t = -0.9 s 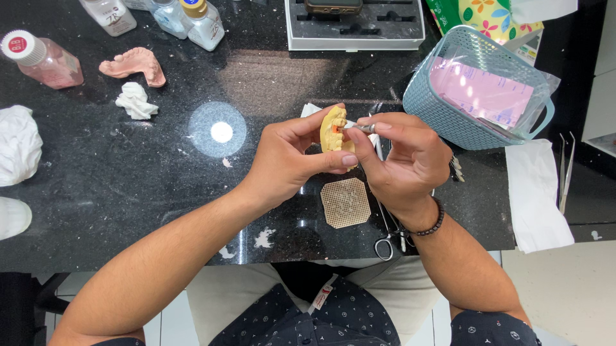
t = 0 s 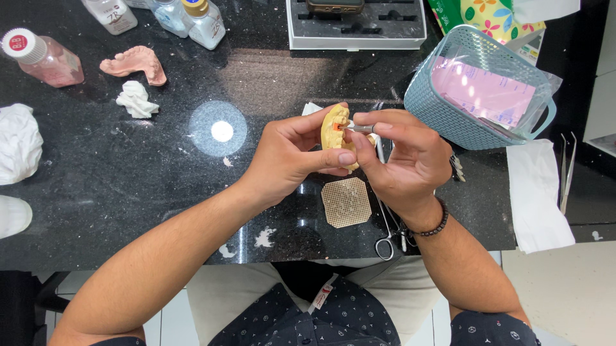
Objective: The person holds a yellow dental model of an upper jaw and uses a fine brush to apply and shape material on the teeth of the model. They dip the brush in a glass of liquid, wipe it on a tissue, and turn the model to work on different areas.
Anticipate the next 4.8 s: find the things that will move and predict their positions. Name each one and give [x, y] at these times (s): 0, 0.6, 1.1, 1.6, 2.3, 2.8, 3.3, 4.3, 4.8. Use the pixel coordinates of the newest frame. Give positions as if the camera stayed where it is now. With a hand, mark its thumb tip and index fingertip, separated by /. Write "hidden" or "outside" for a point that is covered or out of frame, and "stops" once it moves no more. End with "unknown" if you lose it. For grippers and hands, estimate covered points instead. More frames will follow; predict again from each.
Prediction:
yellow dental model: [337, 133] [339, 134] [354, 142] [356, 147] [345, 137] [340, 127] [333, 119] [328, 116] [327, 117]
small metal dental screwdriver: [361, 129] [365, 132] [390, 134] [389, 143] [367, 147] [363, 134] [356, 129] [352, 122] [357, 127]
left hand: [349, 155]/[351, 109] [349, 161]/[352, 108] [351, 169]/[359, 105] [352, 173]/[363, 112] [350, 170]/[353, 108] [350, 158]/[342, 97] [346, 146]/[335, 87] [345, 140]/[335, 84] [345, 140]/[333, 83]
right hand: [355, 137]/[385, 123] [361, 139]/[389, 125] [398, 138]/[434, 126] [394, 146]/[433, 135] [361, 145]/[391, 142] [356, 135]/[391, 125] [345, 131]/[366, 123] [352, 125]/[363, 116] [354, 130]/[363, 122]

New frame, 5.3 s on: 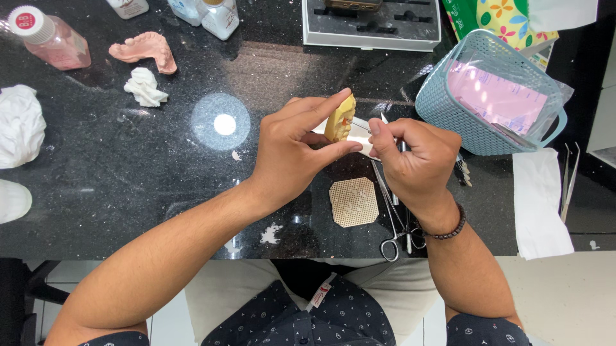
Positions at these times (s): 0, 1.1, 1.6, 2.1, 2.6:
yellow dental model: [341, 119] [302, 69] [220, 15] [336, 78] [359, 113]
small metal dental screwdriver: [370, 130] [389, 92] [277, 22] [270, 17] [270, 17]
left hand: [356, 145]/[353, 88] [301, 77]/[276, 29] [223, 25]/outside [329, 96]/[305, 37] [329, 118]/[336, 76]
right hand: [371, 123]/[377, 138] [384, 99]/[396, 94] [274, 56]/[272, 27] [332, 123]/[344, 96] [368, 151]/[380, 115]

